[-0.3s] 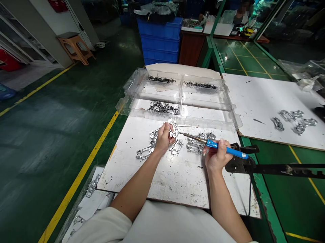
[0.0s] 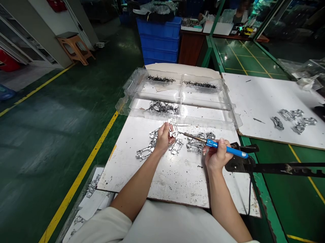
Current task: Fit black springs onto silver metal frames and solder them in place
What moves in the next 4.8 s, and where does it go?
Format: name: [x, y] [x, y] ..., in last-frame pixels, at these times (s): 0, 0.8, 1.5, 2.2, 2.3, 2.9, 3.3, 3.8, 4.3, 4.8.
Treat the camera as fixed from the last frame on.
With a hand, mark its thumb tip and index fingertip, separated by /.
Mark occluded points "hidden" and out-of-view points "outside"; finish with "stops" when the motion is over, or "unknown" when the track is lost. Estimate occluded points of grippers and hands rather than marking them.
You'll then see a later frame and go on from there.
blue soldering iron: [215, 144] [214, 145] [215, 144] [237, 147] [240, 147] [238, 147] [235, 146] [237, 145] [236, 145] [226, 145]
silver metal frame: [173, 129] [174, 128] [174, 128] [173, 140] [173, 140] hidden hidden hidden hidden hidden
silver metal frame: hidden hidden hidden hidden [200, 139] [187, 135] [188, 135] [185, 134] [183, 132] [179, 137]
left hand: [168, 122]/[172, 130] [168, 122]/[172, 130] [168, 122]/[172, 130] [196, 141]/[195, 141] [199, 143]/[198, 143] [193, 134]/[186, 134] [196, 131]/[184, 135] unknown
right hand: [221, 139]/[216, 146] [221, 139]/[216, 146] [220, 140]/[216, 146] [252, 147]/[241, 150] [255, 147]/[244, 150] [252, 146]/[241, 150] [249, 145]/[239, 149] [252, 146]/[242, 150] [250, 145]/[240, 149] [235, 141]/[231, 146]

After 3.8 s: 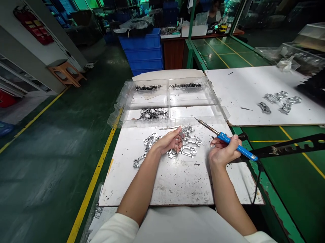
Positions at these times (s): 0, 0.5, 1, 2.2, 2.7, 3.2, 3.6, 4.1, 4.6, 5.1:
blue soldering iron: [224, 138] [224, 138] [215, 139] [209, 140] [209, 140] [209, 140] [209, 140] [206, 141] [204, 142] [203, 142]
silver metal frame: [175, 136] [173, 135] [170, 140] [168, 143] [167, 143] [167, 143] [167, 143] [163, 134] stops
right hand: [237, 136]/[230, 141] [235, 135]/[228, 141] [222, 134]/[220, 140] [214, 133]/[214, 140] [213, 133]/[213, 140] [213, 133]/[213, 141] [214, 133]/[214, 140] [212, 136]/[210, 142] [208, 137]/[206, 143] [207, 137]/[205, 143]

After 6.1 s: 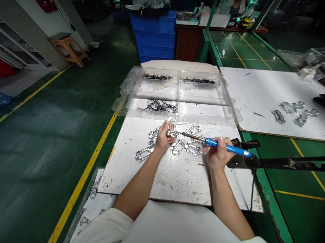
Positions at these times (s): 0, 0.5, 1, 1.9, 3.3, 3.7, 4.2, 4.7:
blue soldering iron: [214, 142] [230, 141] [240, 143] [240, 143] [227, 141] [220, 143] [218, 142] [217, 142]
silver metal frame: [193, 130] [193, 130] [198, 130] [190, 129] [176, 131] [173, 134] stops
left hand: [168, 120]/[171, 129] [173, 127]/[166, 134] [198, 134]/[195, 133] [184, 128]/[188, 127] [179, 122]/[180, 122] [178, 126]/[179, 127] stops
right hand: [220, 138]/[216, 144] [244, 139]/[235, 144] [256, 143]/[242, 145] [255, 144]/[243, 146] [238, 139]/[232, 143] [227, 138]/[225, 145] [225, 136]/[222, 144] [224, 136]/[221, 144]

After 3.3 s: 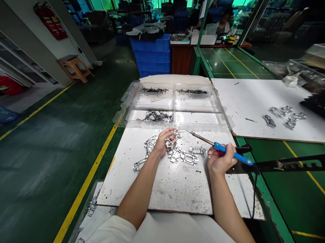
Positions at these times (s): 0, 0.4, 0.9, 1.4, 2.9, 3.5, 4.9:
blue soldering iron: [220, 147] [214, 149] [212, 148] [211, 148] [213, 148] [208, 148] [206, 148]
left hand: [174, 131]/[176, 131] [174, 135]/[175, 135] [174, 136]/[176, 136] [174, 136]/[175, 136] [171, 132]/[173, 133] [165, 128]/[164, 129] [165, 128]/[164, 129]
right hand: [229, 144]/[225, 149] [220, 144]/[219, 150] [217, 142]/[216, 150] [217, 142]/[215, 150] [219, 142]/[217, 149] [214, 144]/[211, 150] [211, 143]/[209, 149]

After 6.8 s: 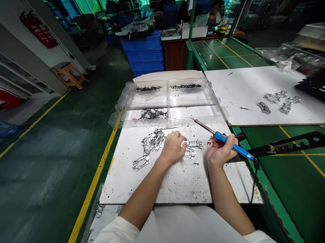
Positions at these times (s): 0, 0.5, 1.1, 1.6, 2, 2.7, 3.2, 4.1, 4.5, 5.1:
blue soldering iron: [221, 138] [224, 138] [221, 137] [220, 137] [221, 137] [225, 138] [214, 138] [206, 139] stops
silver metal frame: [194, 144] [191, 138] [177, 130] [182, 135] [195, 146] [194, 141] [165, 135] stops
left hand: [185, 142]/[186, 140] [193, 141]/[189, 141] [180, 141]/[184, 130] [184, 135]/[182, 137] [195, 146]/[188, 145] [198, 144]/[193, 144] [166, 128]/[163, 135] [166, 130]/[163, 138] stops
right hand: [233, 135]/[225, 139] [237, 136]/[229, 140] [231, 135]/[226, 140] [230, 135]/[225, 140] [231, 135]/[225, 139] [236, 136]/[229, 140] [222, 133]/[217, 139] [211, 132]/[209, 140] stops

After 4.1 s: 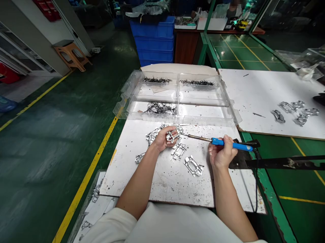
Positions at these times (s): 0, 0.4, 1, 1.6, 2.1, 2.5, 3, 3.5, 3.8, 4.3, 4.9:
silver metal frame: [174, 134] [174, 135] [173, 134] [173, 135] [173, 135] [174, 126] stops
left hand: [176, 127]/[172, 135] [177, 127]/[171, 135] [177, 127]/[171, 135] [177, 127]/[171, 135] [177, 127]/[171, 136] [173, 122]/[173, 128] stops

